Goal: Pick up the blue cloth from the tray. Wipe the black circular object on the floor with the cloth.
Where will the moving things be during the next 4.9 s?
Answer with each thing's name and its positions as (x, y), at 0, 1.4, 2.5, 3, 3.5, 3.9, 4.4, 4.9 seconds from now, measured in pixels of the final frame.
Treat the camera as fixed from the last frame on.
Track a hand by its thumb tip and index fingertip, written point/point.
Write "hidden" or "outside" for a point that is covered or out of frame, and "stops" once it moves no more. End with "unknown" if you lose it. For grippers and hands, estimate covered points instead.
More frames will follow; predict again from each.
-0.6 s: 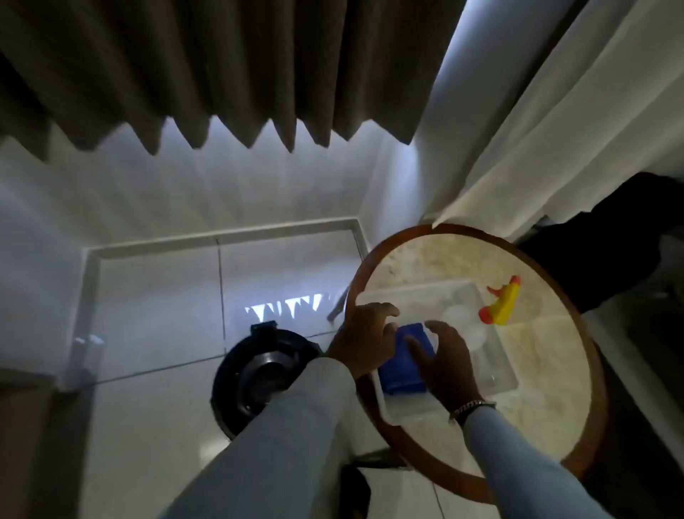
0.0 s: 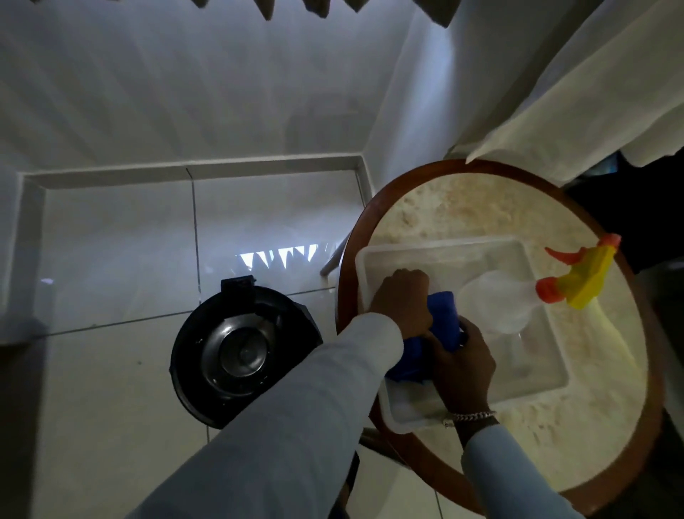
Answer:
blue cloth: (427, 336) (268, 338) (277, 355) (269, 353) (240, 357) (252, 359) (253, 365) (250, 366)
left hand: (418, 317)/(419, 303) (231, 390)/(219, 315) (232, 391)/(220, 314) (233, 392)/(221, 315) (230, 393)/(219, 315) (282, 390)/(266, 334) (264, 384)/(260, 350) (269, 389)/(254, 349)
right hand: (424, 331)/(451, 320) (238, 362)/(259, 324) (256, 367)/(279, 337) (252, 363)/(266, 335) (228, 365)/(235, 335) (273, 317)/(275, 299) stops

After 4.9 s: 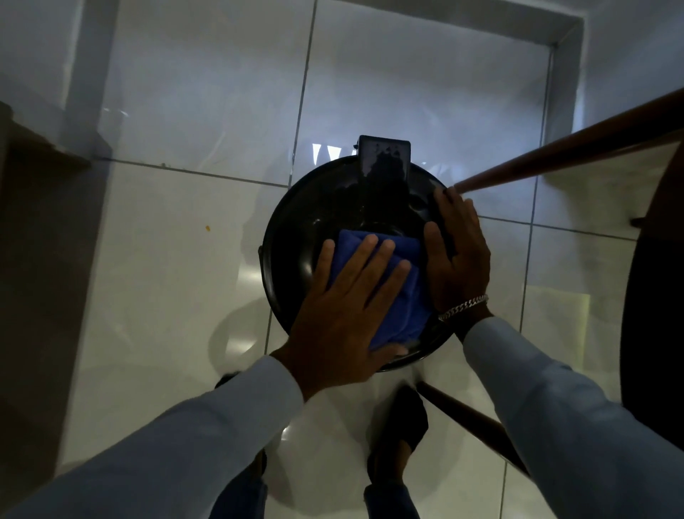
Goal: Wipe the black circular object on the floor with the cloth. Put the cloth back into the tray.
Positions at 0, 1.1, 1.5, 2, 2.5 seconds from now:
blue cloth: (379, 287) (324, 242) (383, 320) (391, 335) hidden
left hand: (405, 334)/(396, 264) (345, 278)/(344, 231) (428, 370)/(418, 309) (376, 342)/(331, 299) unknown
right hand: (433, 223)/(443, 192) (433, 222)/(444, 192) (433, 223)/(443, 193) (427, 337)/(459, 319) unknown

